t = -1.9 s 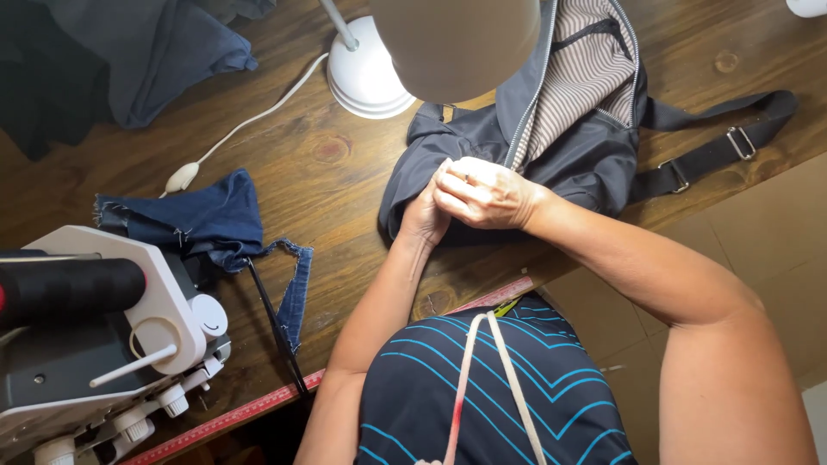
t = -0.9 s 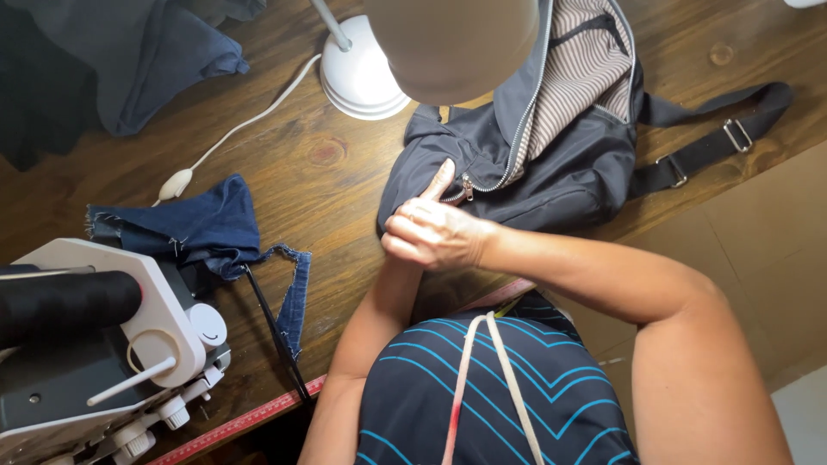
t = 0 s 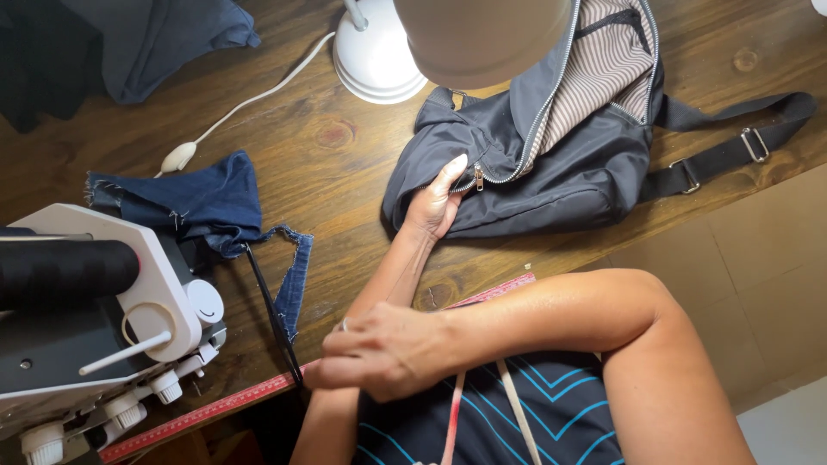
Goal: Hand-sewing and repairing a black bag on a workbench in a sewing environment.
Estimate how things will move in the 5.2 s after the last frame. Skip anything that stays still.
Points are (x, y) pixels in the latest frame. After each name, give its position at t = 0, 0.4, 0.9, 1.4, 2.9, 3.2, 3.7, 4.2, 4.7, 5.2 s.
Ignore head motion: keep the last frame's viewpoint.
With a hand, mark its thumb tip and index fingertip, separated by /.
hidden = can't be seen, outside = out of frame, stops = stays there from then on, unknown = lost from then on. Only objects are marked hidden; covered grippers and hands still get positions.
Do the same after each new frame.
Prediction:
sewing needle with thread: (308, 372) (306, 369) (503, 193) (482, 164) hidden (481, 162) (477, 153) stops
right hand: (348, 372)/(308, 372) (326, 374)/(319, 384) (521, 184)/(509, 188) (495, 151)/(482, 158) unknown

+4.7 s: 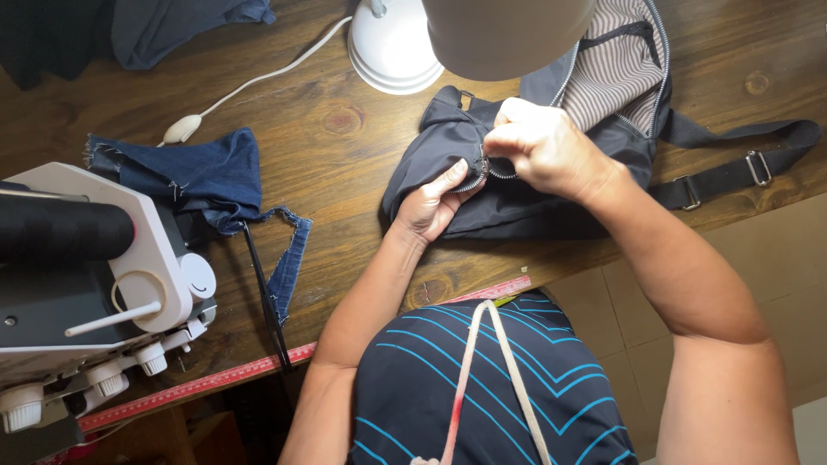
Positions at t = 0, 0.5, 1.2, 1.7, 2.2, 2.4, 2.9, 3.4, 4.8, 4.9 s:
black backpack with striped lining: (549, 142) (549, 142) (549, 142) (549, 145) (549, 145) (551, 144) (549, 145) (544, 142) (537, 155) (539, 156)
right hand: (489, 140)/(492, 153) (489, 154)/(491, 149) (487, 143)/(490, 152) (488, 157)/(490, 154) (489, 164)/(489, 154) (490, 162)/(492, 155) (485, 166)/(483, 150) (488, 158)/(489, 152) (430, 287)/(436, 280) (437, 286)/(443, 275)

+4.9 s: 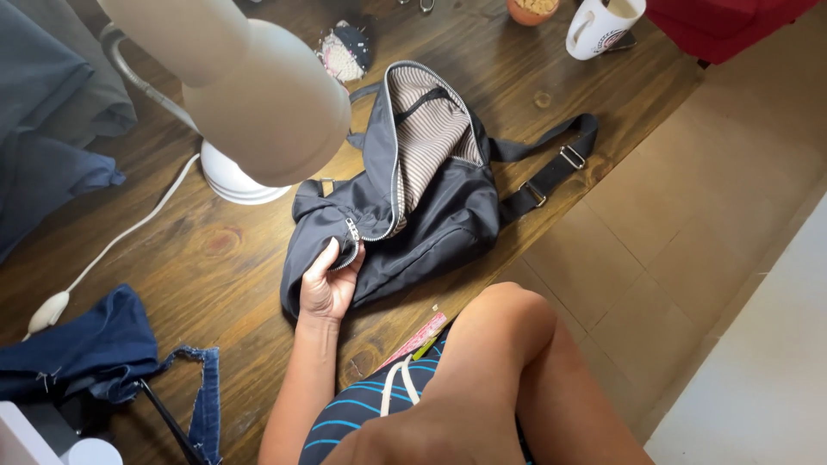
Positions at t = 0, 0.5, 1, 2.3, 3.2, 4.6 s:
sewing needle with thread: hidden hidden (348, 245) (297, 344) (360, 209) (378, 211)
left hand: (337, 241)/(337, 227) (337, 235)/(341, 225) (342, 234)/(347, 221) (333, 232)/(344, 223) (343, 236)/(345, 222) (359, 238)/(360, 228)
right hand: (326, 357)/(327, 345) (313, 328)/(304, 306) (346, 250)/(348, 226) (308, 352)/(293, 348) (364, 229)/(366, 225) (378, 231)/(379, 231)

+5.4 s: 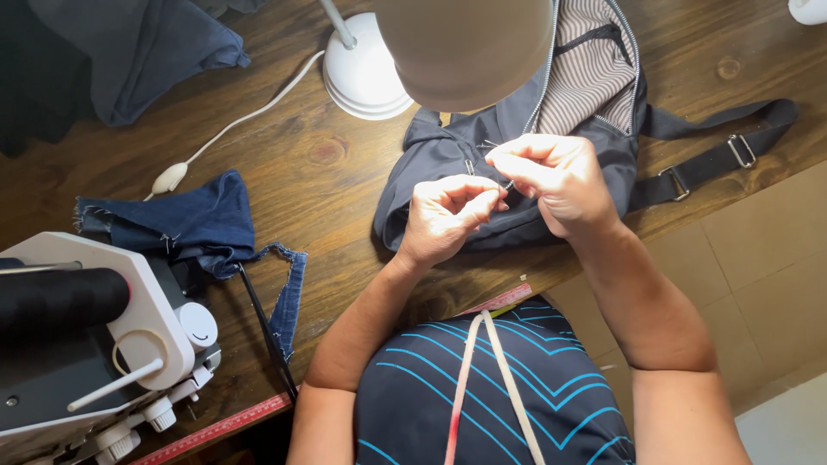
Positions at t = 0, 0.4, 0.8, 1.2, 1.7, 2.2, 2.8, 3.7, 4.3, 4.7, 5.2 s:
sewing needle with thread: (492, 145) (509, 165) (512, 166) (512, 167) (551, 157) (607, 167) (586, 184) (573, 142) (547, 158) (476, 179) (526, 184)
left hand: (495, 196)/(503, 191) (494, 192)/(498, 190) (498, 194)/(500, 193) (497, 192)/(498, 194) (458, 168)/(471, 171) (500, 217)/(501, 219) (532, 267)/(511, 195) (454, 246)/(471, 248) (439, 220)/(458, 230) (475, 227)/(482, 236) (474, 216)/(483, 218)
right hand: (496, 157)/(494, 157) (503, 185)/(502, 182) (504, 186)/(506, 190) (504, 192)/(507, 193) (545, 181)/(542, 183) (613, 178)/(609, 183) (574, 206)/(573, 211) (571, 164)/(569, 174) (544, 178)/(541, 181) (473, 251)/(480, 197) (514, 202)/(520, 202)

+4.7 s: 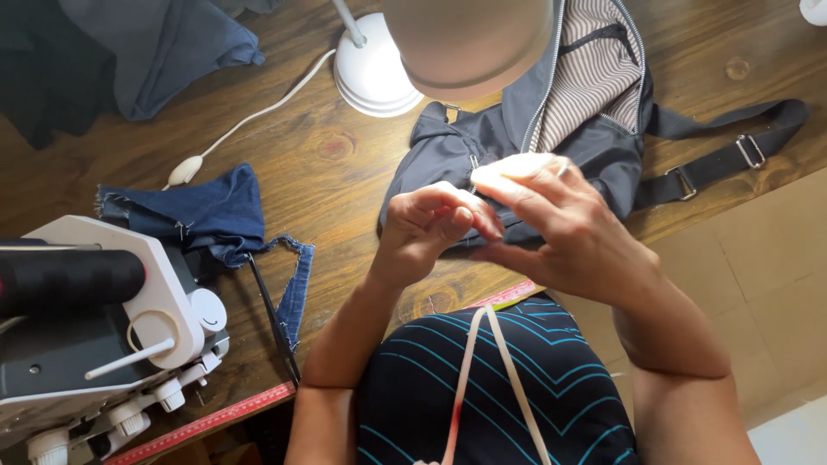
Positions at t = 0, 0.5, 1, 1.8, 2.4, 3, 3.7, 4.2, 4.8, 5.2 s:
sewing needle with thread: (478, 168) (528, 175) (563, 185) (505, 176) (502, 185) stops
left hand: (476, 214)/(483, 223) (476, 204)/(484, 207) (477, 204)/(478, 195) (481, 188)/(493, 179) (496, 200)/(505, 186) (501, 203)/(510, 192) (497, 204)/(503, 200) (489, 196)/(497, 193) (484, 199)/(499, 186) (488, 200)/(500, 185)
right hand: (474, 239)/(481, 186) (516, 193)/(522, 194) (549, 203)/(554, 208) (521, 183)/(505, 176) (505, 183)/(508, 184) (511, 191)/(507, 192) (523, 192)/(530, 161) (504, 174)/(490, 165) (516, 185)/(512, 189) (506, 187)/(506, 188)

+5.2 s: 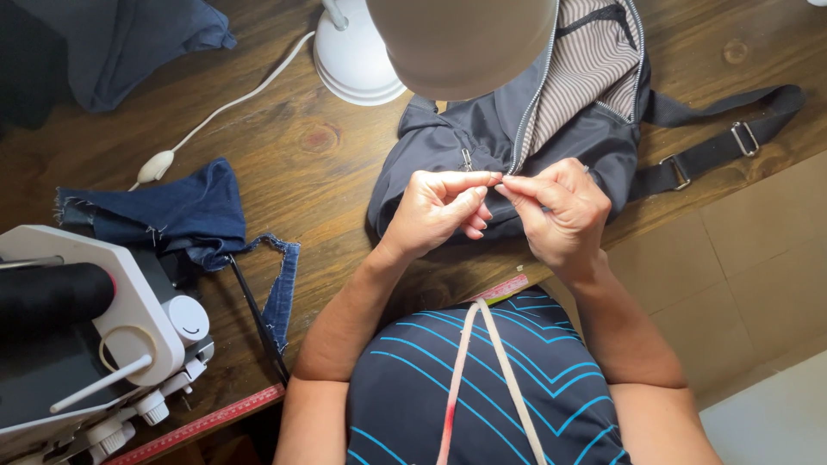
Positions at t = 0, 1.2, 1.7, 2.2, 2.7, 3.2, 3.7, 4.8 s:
sewing needle with thread: (501, 180) (521, 191) (699, 263) (713, 255) (813, 145) (737, 166) (615, 112) (733, 351)
left hand: (484, 193)/(496, 176) (500, 206)/(511, 195) (443, 195)/(443, 193) (440, 176)/(451, 179) (536, 226)/(528, 202) (536, 193)/(521, 159) (452, 159)/(453, 159) (453, 164)/(454, 156)
right hand: (504, 181)/(504, 182) (537, 177)/(539, 180) (794, 271)/(752, 266) (755, 311)/(742, 300) outside outside (616, 77)/(631, 73) (684, 343)/(694, 331)

